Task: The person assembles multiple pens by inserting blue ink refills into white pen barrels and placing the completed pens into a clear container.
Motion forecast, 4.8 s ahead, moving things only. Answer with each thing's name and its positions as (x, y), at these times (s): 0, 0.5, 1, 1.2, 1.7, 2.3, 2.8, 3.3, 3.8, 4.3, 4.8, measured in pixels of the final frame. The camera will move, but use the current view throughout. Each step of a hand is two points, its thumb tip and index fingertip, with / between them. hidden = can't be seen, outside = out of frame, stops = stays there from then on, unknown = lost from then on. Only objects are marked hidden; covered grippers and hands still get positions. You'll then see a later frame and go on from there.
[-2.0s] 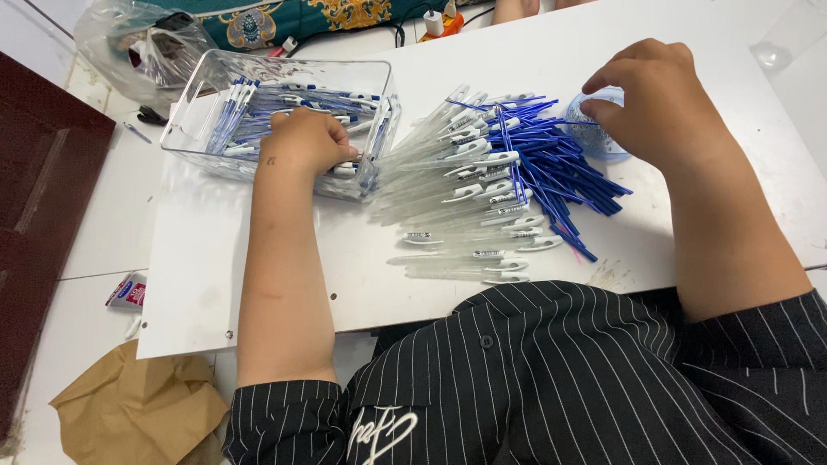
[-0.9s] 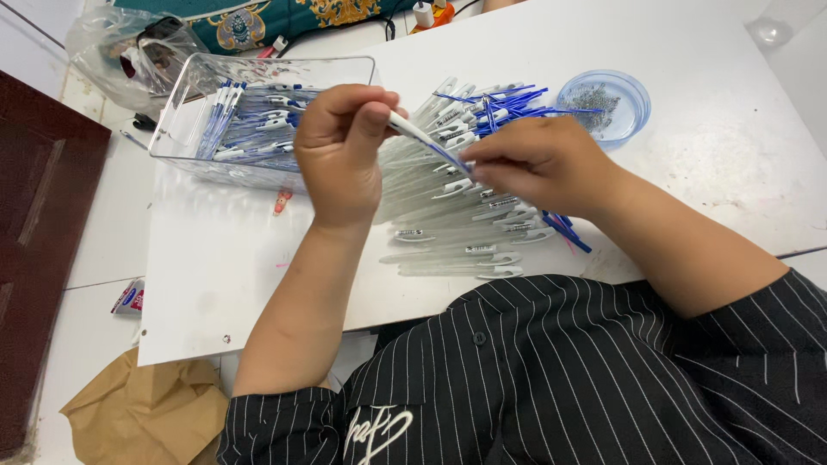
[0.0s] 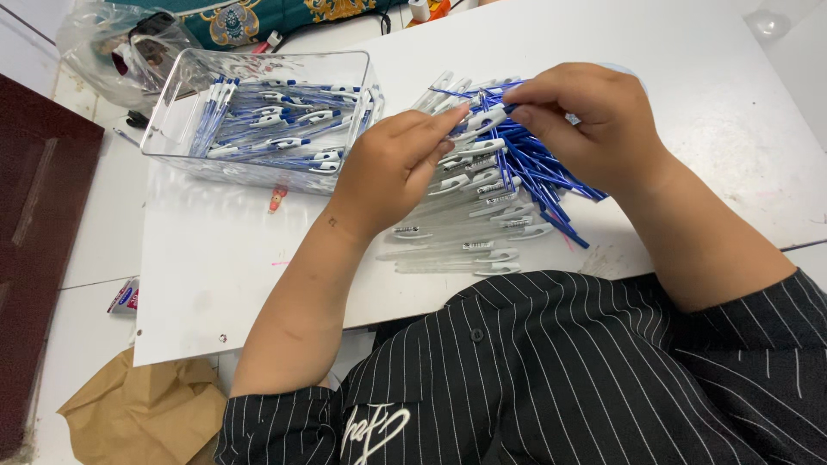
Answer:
clear pen with white clip: (468, 125) (460, 126) (413, 99) (428, 108) (455, 131) (450, 130) (377, 81) (447, 123) (449, 125) (448, 152) (448, 225)
blue ink refill: hidden (506, 114) (513, 83) (518, 108) hidden hidden hidden hidden hidden hidden hidden
left hand: (445, 144)/(466, 107) (433, 137)/(459, 115) (393, 109)/(408, 93) (403, 119)/(421, 100) (415, 129)/(456, 125) (410, 112)/(448, 121) (353, 99)/(375, 71) (416, 112)/(444, 110) (419, 107)/(447, 109) (419, 152)/(445, 134) (422, 135)/(420, 138)
right hand: (516, 107)/(508, 99) (519, 106)/(518, 114) (557, 70)/(559, 87) (540, 115)/(539, 119) (492, 152)/(480, 129) (494, 146)/(495, 140) (543, 105)/(537, 106) (500, 138)/(487, 118) (490, 142)/(486, 123) (519, 117)/(514, 115) (519, 109)/(516, 108)

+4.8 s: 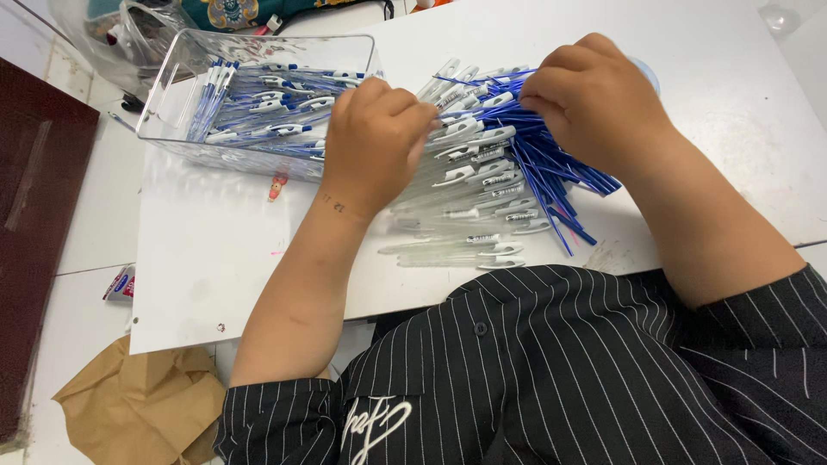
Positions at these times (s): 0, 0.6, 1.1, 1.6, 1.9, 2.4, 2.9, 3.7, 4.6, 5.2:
clear pen with white clip: (452, 217) (452, 217) (419, 271) (468, 204) (487, 193) hidden hidden hidden hidden hidden
clear pen with white clip: hidden hidden hidden hidden hidden hidden hidden (309, 83) (465, 116) (432, 89)
left hand: (428, 123)/(426, 127) (479, 153)/(468, 146) (462, 223)/(395, 205) (452, 213)/(434, 217) (480, 206)/(468, 195) (317, 122)/(324, 99) (328, 142)/(338, 142) (304, 84)/(303, 84) (455, 129)/(464, 105) (420, 104)/(426, 95)
right hand: (528, 98)/(524, 98) (496, 135)/(485, 131) (625, 60)/(655, 88) (588, 57)/(620, 89) (581, 56)/(602, 74) (564, 72)/(581, 91) (555, 83)/(569, 88) (552, 70)/(566, 75) (520, 100)/(520, 97) (583, 29)/(577, 61)

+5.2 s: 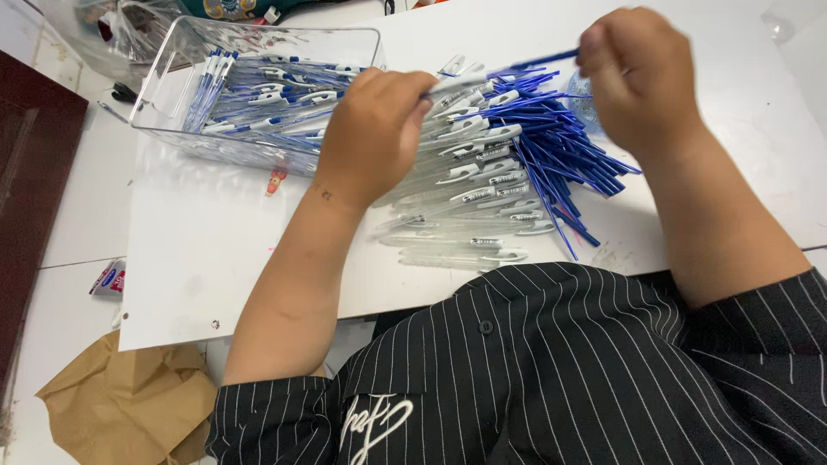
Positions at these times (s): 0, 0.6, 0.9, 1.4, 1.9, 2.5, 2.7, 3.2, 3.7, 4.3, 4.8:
clear pen with white clip: (439, 88) (382, 73) (386, 79) (426, 127) (442, 118) (460, 128) (462, 126) (457, 126) hidden hidden hidden
blue ink refill: (530, 63) (545, 33) (539, 51) (525, 72) hidden hidden hidden hidden hidden hidden hidden
left hand: (426, 102)/(433, 94) (369, 91)/(373, 77) (395, 93)/(390, 88) (415, 130)/(409, 141) (420, 117)/(445, 67) (430, 87)/(464, 84) (435, 82)/(462, 83) (454, 143)/(460, 107) (465, 167)/(448, 139) (289, 123)/(304, 103) (305, 127)/(312, 111)
right hand: (590, 32)/(583, 63) outside/(633, 39) (631, 18)/(613, 61) (584, 43)/(585, 76) (519, 101)/(505, 87) (488, 144)/(487, 142) (491, 137)/(486, 142) (580, 51)/(572, 45) (611, 69)/(609, 70) (580, 73)/(588, 74) (568, 88)/(577, 80)

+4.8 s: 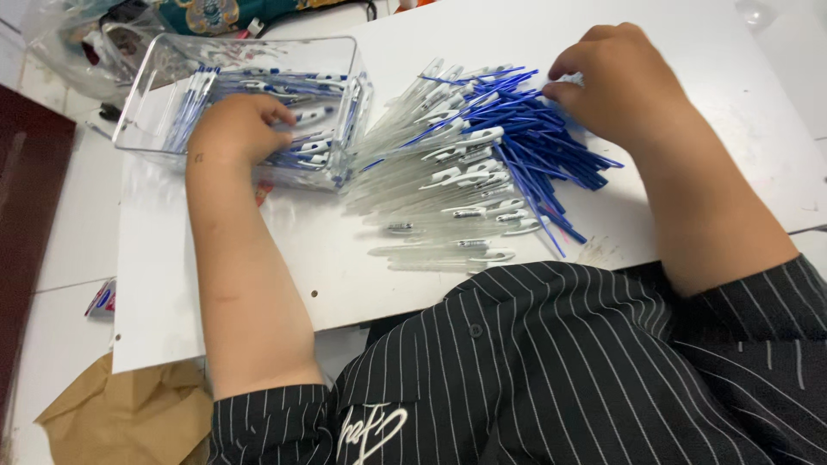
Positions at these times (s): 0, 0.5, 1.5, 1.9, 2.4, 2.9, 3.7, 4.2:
clear pen with white clip: hidden (298, 133) (445, 121) (443, 126) (390, 93) (419, 109) (371, 79) (415, 145)
blue ink refill: hidden hidden hidden hidden (496, 75) (473, 102) (478, 67) (470, 103)
left hand: (289, 139)/(295, 123) (295, 142)/(294, 132) (428, 141)/(428, 131) (425, 143)/(428, 136) (382, 105)/(378, 111) (384, 96)/(406, 97) (357, 78)/(366, 63) (433, 130)/(424, 111)
right hand: (546, 87)/(555, 78) (535, 93)/(533, 65) (507, 103)/(504, 113) (506, 104)/(504, 130) (546, 57)/(534, 84) (477, 136)/(469, 104) (525, 69)/(523, 62) (500, 103)/(496, 98)

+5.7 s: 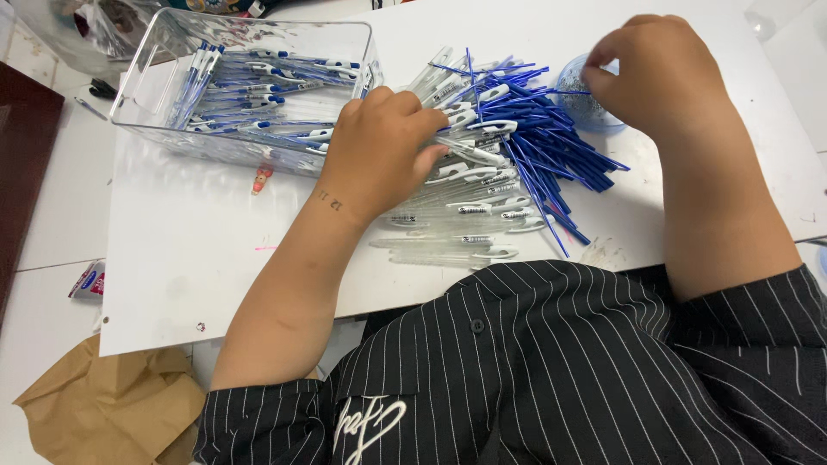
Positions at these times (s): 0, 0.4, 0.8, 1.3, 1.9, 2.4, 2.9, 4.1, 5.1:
clear pen with white clip: hidden hidden hidden hidden hidden (294, 86) (291, 30) (465, 102) (426, 95)
blue ink refill: hidden hidden hidden hidden hidden hidden hidden (507, 68) (523, 54)
left hand: (440, 151)/(438, 128) (439, 162)/(438, 131) (451, 154)/(427, 115) (289, 91)/(270, 50) (266, 113)/(298, 108) (282, 97)/(297, 109) (226, 4)/(246, 3) (454, 123)/(472, 76) (425, 112)/(432, 75)
right hand: (595, 68)/(592, 73) (569, 80)/(573, 69) (563, 71)/(565, 66) (523, 58)/(446, 59) (571, 46)/(545, 58) (583, 47)/(559, 54) outside (516, 66)/(511, 62) (583, 30)/(573, 38)

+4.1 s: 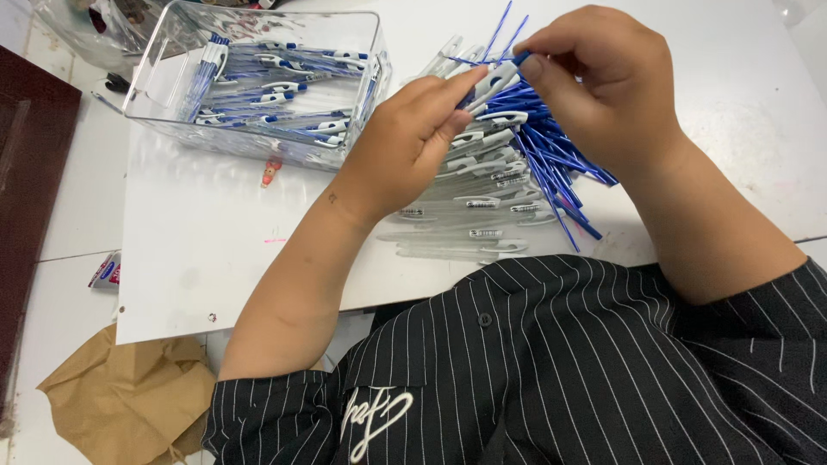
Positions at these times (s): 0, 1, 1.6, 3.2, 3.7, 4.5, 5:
clear pen with white clip: (476, 94) (436, 88) (455, 104) (430, 76) (452, 96) (437, 104) (437, 104)
blue ink refill: (519, 59) (536, 44) hidden hidden hidden hidden hidden
left hand: (464, 116)/(483, 68) (435, 105)/(442, 67) (432, 100)/(457, 89) (422, 87)/(431, 68) (437, 104)/(448, 89) (408, 81)/(399, 65) (276, 118)/(297, 98)
right hand: (528, 57)/(524, 53) (600, 18)/(589, 26) (504, 127)/(490, 94) outside/(632, 0) (520, 82)/(512, 53) (605, 58)/(609, 58) (595, 63)/(598, 64)

